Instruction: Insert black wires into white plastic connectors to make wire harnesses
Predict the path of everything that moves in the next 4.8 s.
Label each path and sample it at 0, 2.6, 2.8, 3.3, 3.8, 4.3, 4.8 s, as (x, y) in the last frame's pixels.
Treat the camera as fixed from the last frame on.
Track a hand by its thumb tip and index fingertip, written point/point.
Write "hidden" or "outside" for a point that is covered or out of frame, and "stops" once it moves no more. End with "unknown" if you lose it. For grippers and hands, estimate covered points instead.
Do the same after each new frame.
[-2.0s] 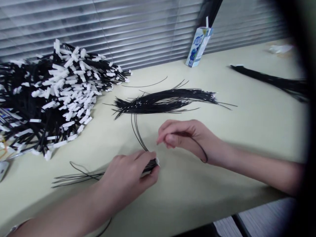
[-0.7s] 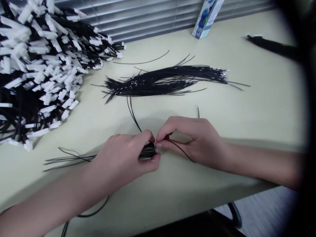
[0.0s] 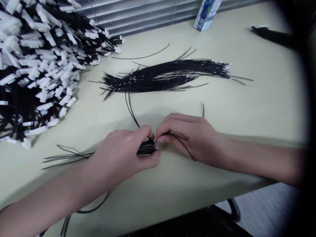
thin black wire: (186, 147) (178, 140) (198, 108) (182, 101) (180, 103) (188, 99) (177, 104)
thin black wire: hidden hidden (185, 112) (182, 91) (185, 102) (158, 102) (162, 101)

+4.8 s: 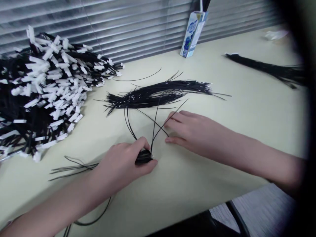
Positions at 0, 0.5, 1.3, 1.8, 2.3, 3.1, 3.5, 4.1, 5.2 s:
thin black wire: (168, 119) (172, 122) (169, 119) (172, 124) (172, 122) (169, 118) (168, 123) stops
thin black wire: (156, 117) (156, 119) (150, 120) (150, 120) (147, 120) (152, 121) (152, 121) (151, 122) (146, 123)
thin black wire: (150, 118) (150, 130) (154, 122) (156, 122) (154, 121) (155, 123) (156, 123) (154, 123) (151, 123)
thin black wire: (156, 108) (156, 108) (156, 108) (156, 108) (156, 108) (156, 108) (149, 116) (159, 121) (153, 124)
right hand: (172, 136)/(172, 132) (177, 149)/(177, 151) (155, 154)/(157, 156) (156, 155)/(158, 156) (157, 156)/(160, 160) (178, 106)/(174, 109) (173, 126)/(171, 130) (153, 156)/(157, 155) (157, 154)/(159, 159)

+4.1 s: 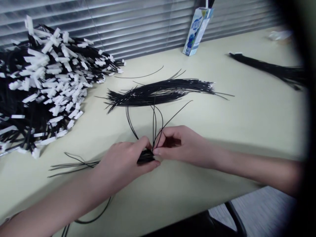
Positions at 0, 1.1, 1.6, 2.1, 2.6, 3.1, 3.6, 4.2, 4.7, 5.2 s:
thin black wire: (170, 120) (171, 121) (171, 118) (175, 115) (179, 110) (170, 117) (172, 117) (178, 116) (171, 115) (166, 116)
thin black wire: (153, 120) (147, 121) (148, 120) (150, 118) (149, 119) (148, 119) (148, 119) (146, 119) stops
thin black wire: (162, 118) (155, 121) (155, 120) (158, 121) (157, 121) (154, 121) stops
thin black wire: hidden hidden hidden hidden (159, 102) (161, 141) (165, 114) (164, 116) (165, 117) (163, 118)
right hand: (154, 154)/(159, 153) (158, 153)/(160, 157) (158, 157)/(161, 160) (183, 101)/(178, 103) (187, 96)/(180, 100) (180, 182)/(177, 178) (157, 146)/(160, 145) (158, 156)/(157, 155) (158, 154)/(155, 156) (156, 159)/(154, 159)

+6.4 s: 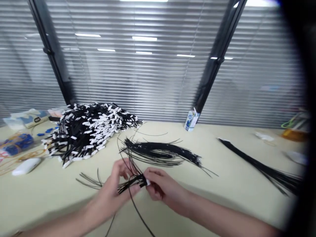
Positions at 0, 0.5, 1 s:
white connector with black wire bundle: (137, 181) (142, 181) (162, 168)
left hand: (135, 179)/(132, 162) (129, 170)/(127, 143) (138, 179)/(129, 189)
right hand: (145, 172)/(151, 180) (150, 171)/(156, 178) (184, 154)/(184, 161)

